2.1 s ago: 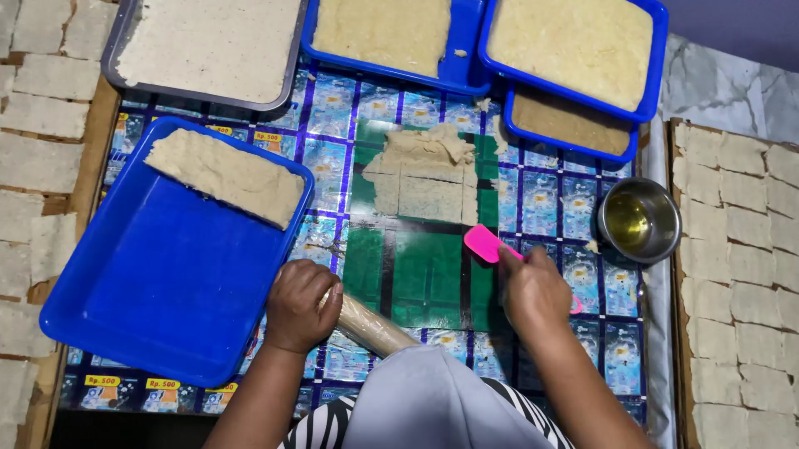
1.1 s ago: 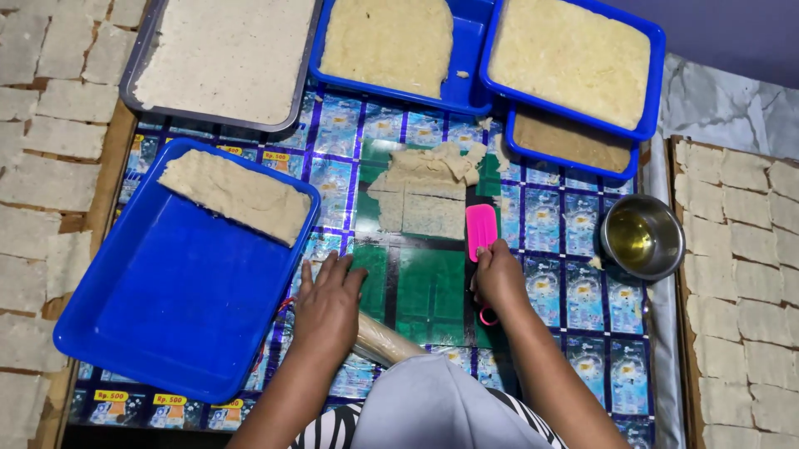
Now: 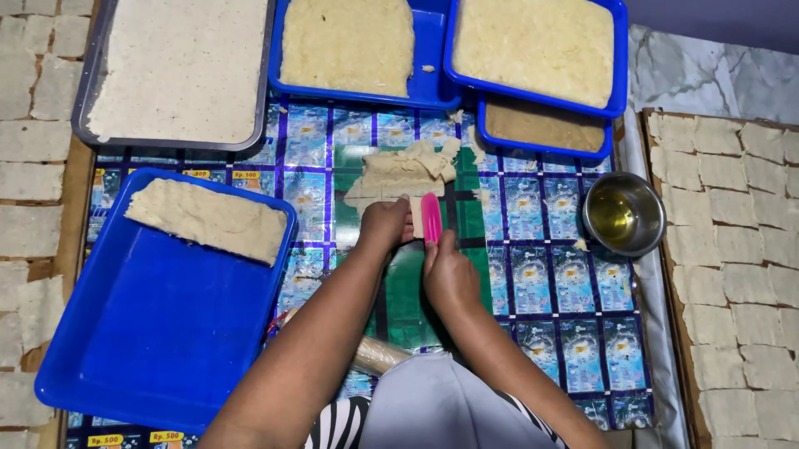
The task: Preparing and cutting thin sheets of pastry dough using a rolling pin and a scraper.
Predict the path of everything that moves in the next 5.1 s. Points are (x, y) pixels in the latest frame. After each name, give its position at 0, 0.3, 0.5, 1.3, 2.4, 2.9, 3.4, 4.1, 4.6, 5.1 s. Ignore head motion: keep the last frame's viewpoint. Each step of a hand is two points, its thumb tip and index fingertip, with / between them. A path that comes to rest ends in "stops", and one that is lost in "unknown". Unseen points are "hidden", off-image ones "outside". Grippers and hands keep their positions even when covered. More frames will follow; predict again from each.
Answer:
pink plastic spatula: (432, 237) (439, 240) (429, 237) (400, 244) (466, 276) stops
cut rectangle of thin dough: (416, 217) (416, 217) (403, 214) (354, 217) (486, 325) (649, 387) outside outside outside outside
left hand: (404, 200)/(410, 211) (404, 212)/(403, 207) (384, 206)/(383, 201) (322, 210)/(318, 209) (458, 316)/(456, 301) (602, 360)/(603, 349) outside outside outside outside
right hand: (432, 247)/(443, 250) (438, 243)/(439, 250) (426, 243)/(426, 248) (398, 249)/(397, 258) (534, 306)/(512, 296) (696, 382)/(675, 364) outside outside outside outside

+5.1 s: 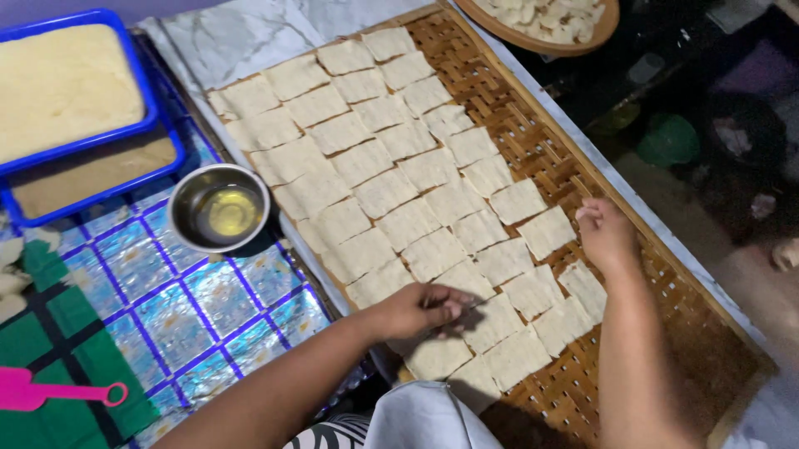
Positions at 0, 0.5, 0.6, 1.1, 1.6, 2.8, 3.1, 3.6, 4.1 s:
pink plastic spatula: (37, 392) (37, 392) (37, 392) (63, 388) outside (96, 291) (85, 282) (200, 265) (200, 265)
wooden rolling pin: outside outside outside outside outside outside outside (84, 309) (86, 283)
ragged sheet of dough: (10, 281) (10, 281) (10, 281) (10, 281) outside outside outside outside outside
left hand: (457, 312)/(469, 303) outside/(178, 441) outside outside outside outside outside outside outside
right hand: (579, 219)/(584, 209) (266, 367)/(271, 368) (167, 416)/(167, 409) (70, 418)/(45, 394) outside (68, 321)/(60, 334) (67, 320)/(54, 298) outside outside

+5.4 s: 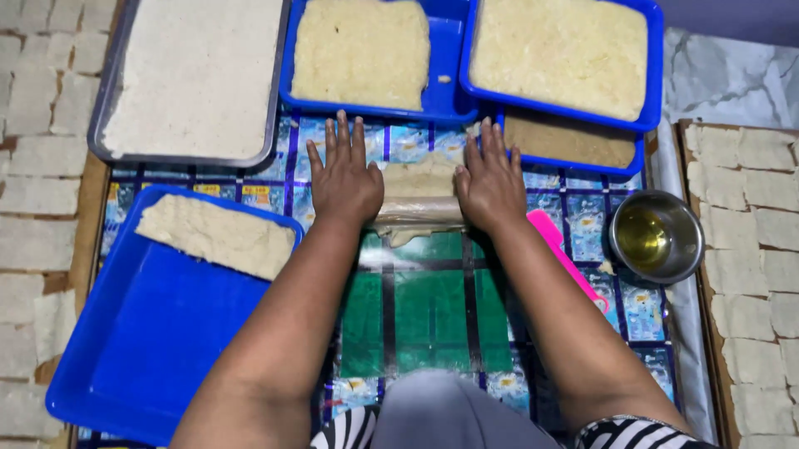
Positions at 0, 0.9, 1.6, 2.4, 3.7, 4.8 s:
pink plastic spatula: (562, 254) (562, 254) (562, 254) (562, 254) (562, 254) (489, 281)
wooden rolling pin: (419, 212) (419, 240) (419, 239) (419, 212) (420, 236) (404, 360)
left hand: (372, 164)/(356, 121) (372, 226)/(361, 187) (371, 245)/(373, 217) (376, 184)/(368, 140) (391, 205)/(374, 172) (364, 364)/(371, 335)
right hand: (460, 169)/(471, 137) (466, 228)/(473, 196) (472, 258)/(465, 221) (453, 188)/(459, 156) (456, 213)/(467, 181) (487, 285)/(481, 283)

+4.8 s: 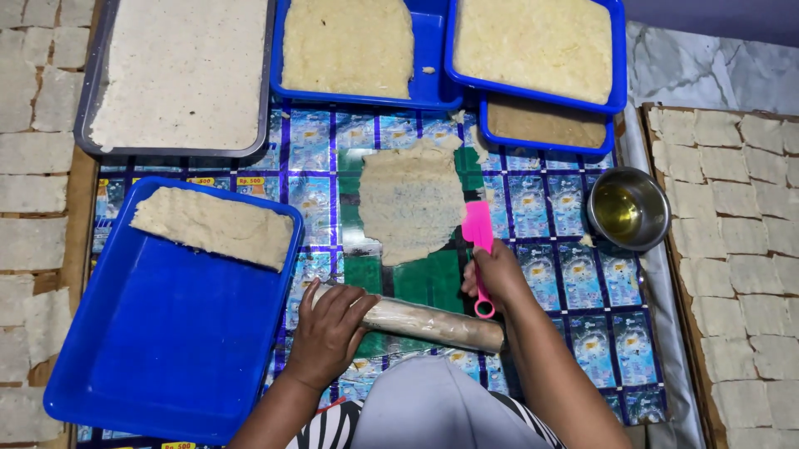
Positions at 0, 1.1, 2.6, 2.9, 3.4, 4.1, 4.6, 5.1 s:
pink plastic spatula: (481, 246) hidden (520, 221) (521, 223) (497, 204) (469, 196) (414, 197) (452, 189)
wooden rolling pin: (407, 319) (416, 179) (406, 249) (413, 281) (402, 318) stops
left hand: (368, 326)/(374, 297) (389, 193)/(386, 160) (387, 271)/(381, 230) (379, 290)/(373, 261) (361, 329)/(364, 295) stops
right hand: (479, 249)/(473, 249) (460, 152)/(467, 132) (488, 257)/(486, 233) (519, 238)/(527, 217) (503, 211)/(504, 205) (480, 203)/(476, 198) (417, 202)/(421, 200) (463, 196)/(461, 190)

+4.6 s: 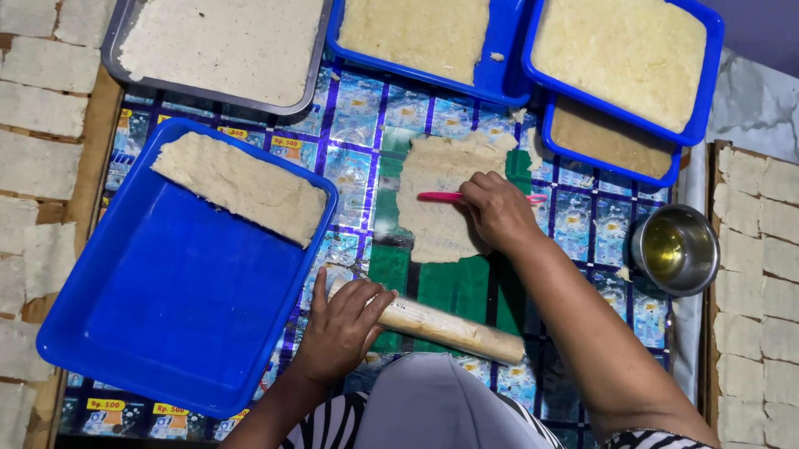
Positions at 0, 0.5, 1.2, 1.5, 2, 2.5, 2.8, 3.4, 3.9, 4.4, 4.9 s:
pink plastic spatula: (463, 197) (505, 196) (539, 253) (538, 251) (519, 248) (456, 243) (443, 234) (501, 278) (498, 266) (497, 206) (477, 253)
wooden rolling pin: (427, 324) (425, 323) (428, 322) (427, 322) (428, 323) (424, 326) (415, 324) (409, 349) (410, 352) (408, 348) (399, 354)
left hand: (381, 325)/(390, 292) (379, 324)/(388, 291) (383, 319)/(394, 291) (383, 321)/(393, 292) (381, 322)/(392, 293) (377, 324)/(390, 294) (372, 327)/(383, 296) (380, 357)/(380, 317) (392, 367)/(381, 320) (389, 363)/(380, 320) (391, 360)/(376, 324)
right hand: (460, 201)/(466, 200) (512, 205)/(512, 199) (545, 256)/(545, 261) (543, 254)/(542, 255) (524, 254)/(525, 255) (454, 245)/(462, 248) (450, 242)/(451, 236) (500, 285)/(506, 294) (498, 271)/(503, 282) (498, 215)/(503, 224) (475, 257)/(481, 261)

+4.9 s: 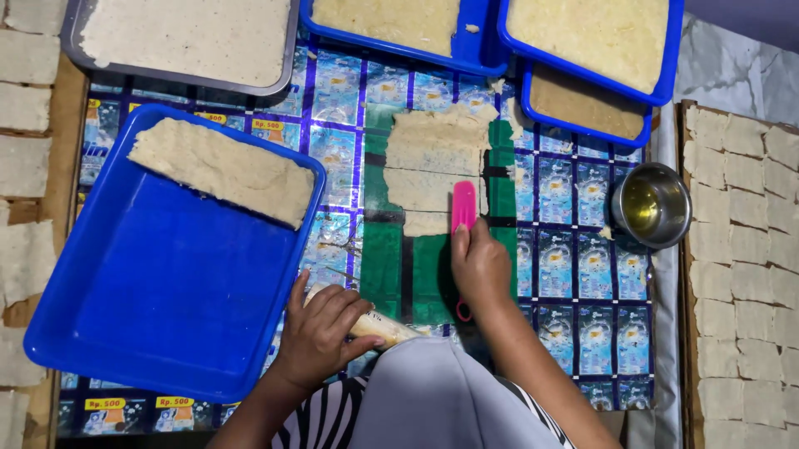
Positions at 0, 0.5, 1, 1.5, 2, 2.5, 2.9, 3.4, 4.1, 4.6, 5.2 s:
pink plastic spatula: (464, 227) (429, 250) (426, 223) (438, 193) (503, 267) (519, 194) (536, 231) (484, 233) (462, 185) (415, 232) (507, 164)
wooden rolling pin: (392, 333) (388, 340) (378, 335) (376, 335) (391, 348) (396, 350) (399, 350) (392, 350) (380, 345) stops
ragged sheet of dough: (433, 170) (433, 170) (433, 170) (433, 170) (433, 170) (433, 170) (433, 170) (433, 170) (433, 170) (439, 164) (447, 155)
left hand: (384, 339)/(366, 305) (376, 334)/(364, 311) (377, 336)/(362, 313) (373, 339)/(361, 314) (369, 335)/(359, 316) (371, 331)/(361, 316) (369, 328)/(362, 314) stops
right hand: (462, 231)/(468, 236) (427, 255)/(435, 260) (424, 231)/(434, 236) (435, 202)/(449, 199) (503, 259)/(493, 271) (527, 196)/(523, 194) (535, 228)/(544, 239) (482, 228)/(498, 240) (462, 186)/(458, 196) (420, 224)/(414, 238) (514, 151)/(497, 160)

